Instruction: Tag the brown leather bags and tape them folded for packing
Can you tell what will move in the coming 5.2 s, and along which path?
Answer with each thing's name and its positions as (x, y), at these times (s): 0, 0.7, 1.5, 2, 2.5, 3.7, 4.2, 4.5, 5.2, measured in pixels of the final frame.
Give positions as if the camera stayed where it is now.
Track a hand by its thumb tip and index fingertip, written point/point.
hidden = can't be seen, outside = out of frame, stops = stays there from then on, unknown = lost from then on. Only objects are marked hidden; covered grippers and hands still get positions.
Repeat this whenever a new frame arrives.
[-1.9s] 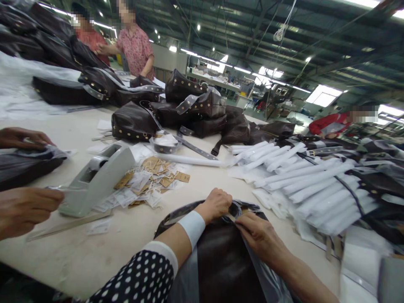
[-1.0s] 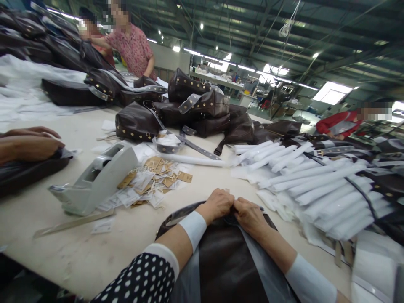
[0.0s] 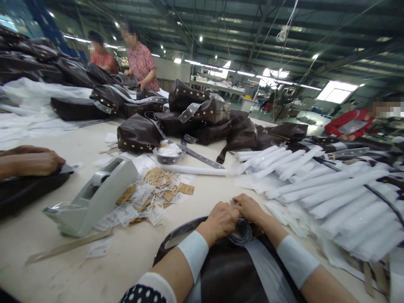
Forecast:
brown leather bag with white wrapping bands: (227, 265) (227, 274) (230, 276) (231, 277) (232, 279) (236, 283) (234, 290) stops
right hand: (236, 204)/(234, 204) (241, 213)/(240, 217) stops

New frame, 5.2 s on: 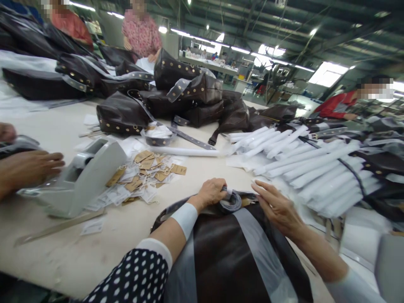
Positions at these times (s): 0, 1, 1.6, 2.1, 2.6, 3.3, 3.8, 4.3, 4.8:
brown leather bag with white wrapping bands: (224, 251) (227, 232) (217, 242) (220, 253) (222, 252) (220, 254) (218, 250) stops
strip of clear tape: hidden outside (313, 243) (231, 194) hidden hidden hidden hidden hidden
right hand: (260, 198)/(250, 190) outside outside (233, 189)/(238, 196) (224, 187)/(225, 194) (229, 193)/(233, 198) (231, 194)/(232, 191) (234, 196)/(227, 195) (230, 190)/(227, 192)

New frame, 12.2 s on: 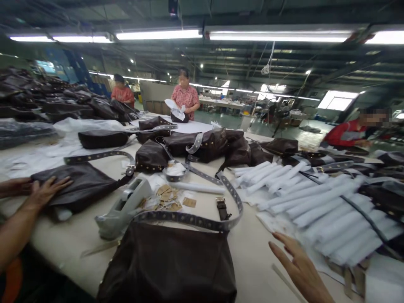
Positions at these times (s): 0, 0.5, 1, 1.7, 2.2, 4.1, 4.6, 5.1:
brown leather bag with studded strap: (170, 263) (200, 263) (228, 281) (227, 281) (220, 287) hidden (253, 261) (244, 283)
right hand: (272, 243)/(270, 235) (250, 256)/(240, 255) (283, 273)/(277, 267) (269, 254)/(268, 250) (270, 253)/(266, 251) unknown

